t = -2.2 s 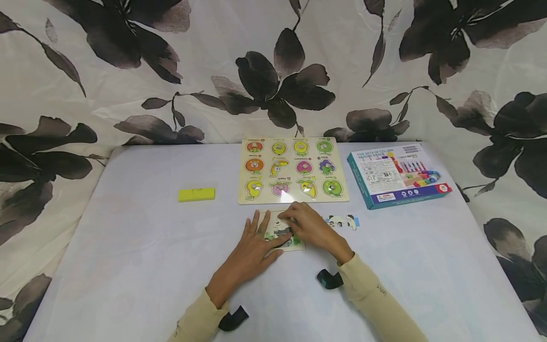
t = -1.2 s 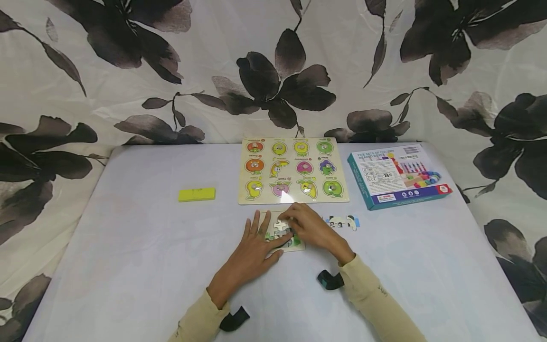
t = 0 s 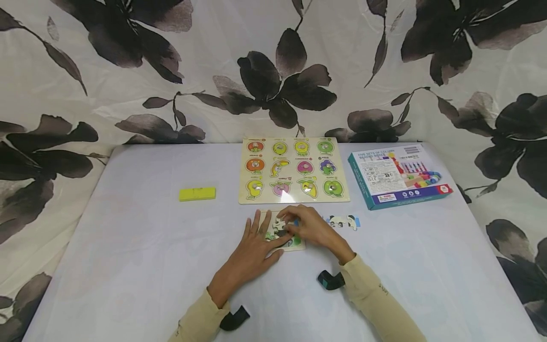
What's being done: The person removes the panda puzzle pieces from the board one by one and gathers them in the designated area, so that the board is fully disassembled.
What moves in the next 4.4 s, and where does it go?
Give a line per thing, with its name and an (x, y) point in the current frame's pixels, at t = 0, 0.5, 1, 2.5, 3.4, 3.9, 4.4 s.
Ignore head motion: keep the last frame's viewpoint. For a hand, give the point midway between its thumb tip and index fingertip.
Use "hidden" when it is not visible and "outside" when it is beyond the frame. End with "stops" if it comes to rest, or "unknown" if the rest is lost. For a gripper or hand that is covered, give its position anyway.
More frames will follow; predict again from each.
white and black panda body puzzle piece: (280, 227) (284, 224) (299, 217) (339, 229) (340, 239) stops
right hand: (273, 223) (277, 217) (294, 210) (334, 225) (333, 233) stops

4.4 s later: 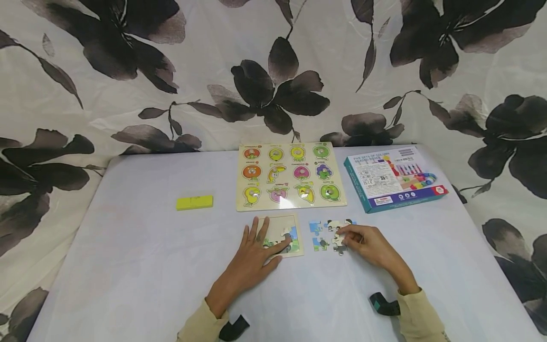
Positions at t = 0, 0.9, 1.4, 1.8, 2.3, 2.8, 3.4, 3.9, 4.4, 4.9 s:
right hand: (332, 237) (312, 229) (284, 229) stops

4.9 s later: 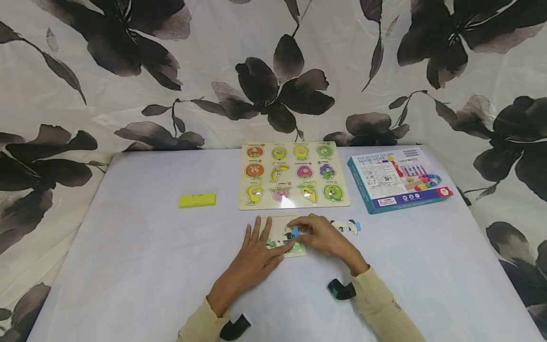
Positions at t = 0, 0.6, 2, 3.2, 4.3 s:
blue and black edge puzzle piece: (292, 233) (297, 226) (337, 225) (358, 236) (358, 242)
right hand: (284, 232) (290, 225) (329, 223) (351, 235) (351, 240)

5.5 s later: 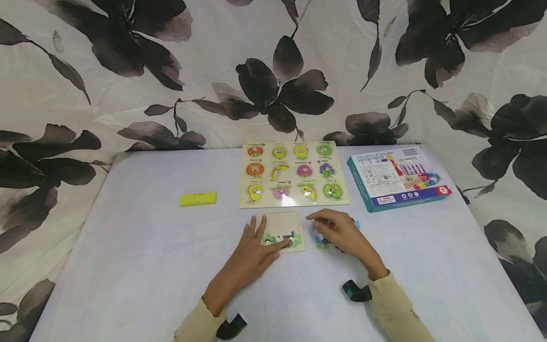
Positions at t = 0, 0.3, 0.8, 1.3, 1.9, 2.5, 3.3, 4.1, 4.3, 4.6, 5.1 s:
green corner puzzle piece with panda paw: (270, 240) (270, 240) (270, 240) (270, 241) (269, 240) (268, 240) (271, 233) (314, 234) (322, 239) (327, 254) (326, 261)
right hand: (302, 222) (277, 225) (265, 232) (264, 234) (263, 234) (262, 237) (265, 226) (308, 227) (317, 234) (323, 248) (321, 255)

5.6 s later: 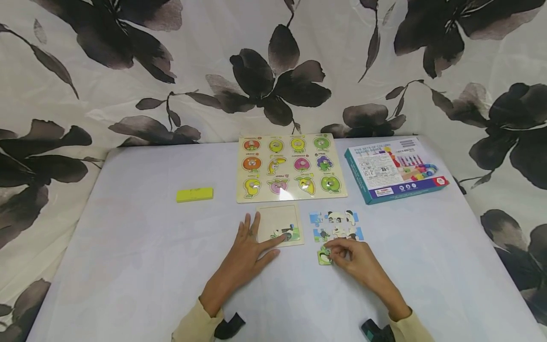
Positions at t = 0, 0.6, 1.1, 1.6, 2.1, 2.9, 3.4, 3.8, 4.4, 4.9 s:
right hand: (319, 251) (320, 245) (316, 224) (283, 224) (280, 225) (276, 229) (278, 228) (276, 228) stops

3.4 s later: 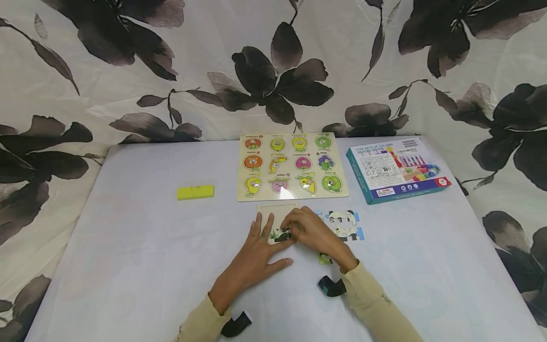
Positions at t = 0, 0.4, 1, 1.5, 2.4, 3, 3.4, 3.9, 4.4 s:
green and black edge puzzle piece: (281, 235) (281, 235) (281, 236) (280, 236) (300, 223) (330, 225) (343, 239) (345, 254) (345, 255)
right hand: (278, 227) (277, 227) (275, 231) (275, 229) (297, 217) (327, 221) (339, 235) (342, 248) (340, 248)

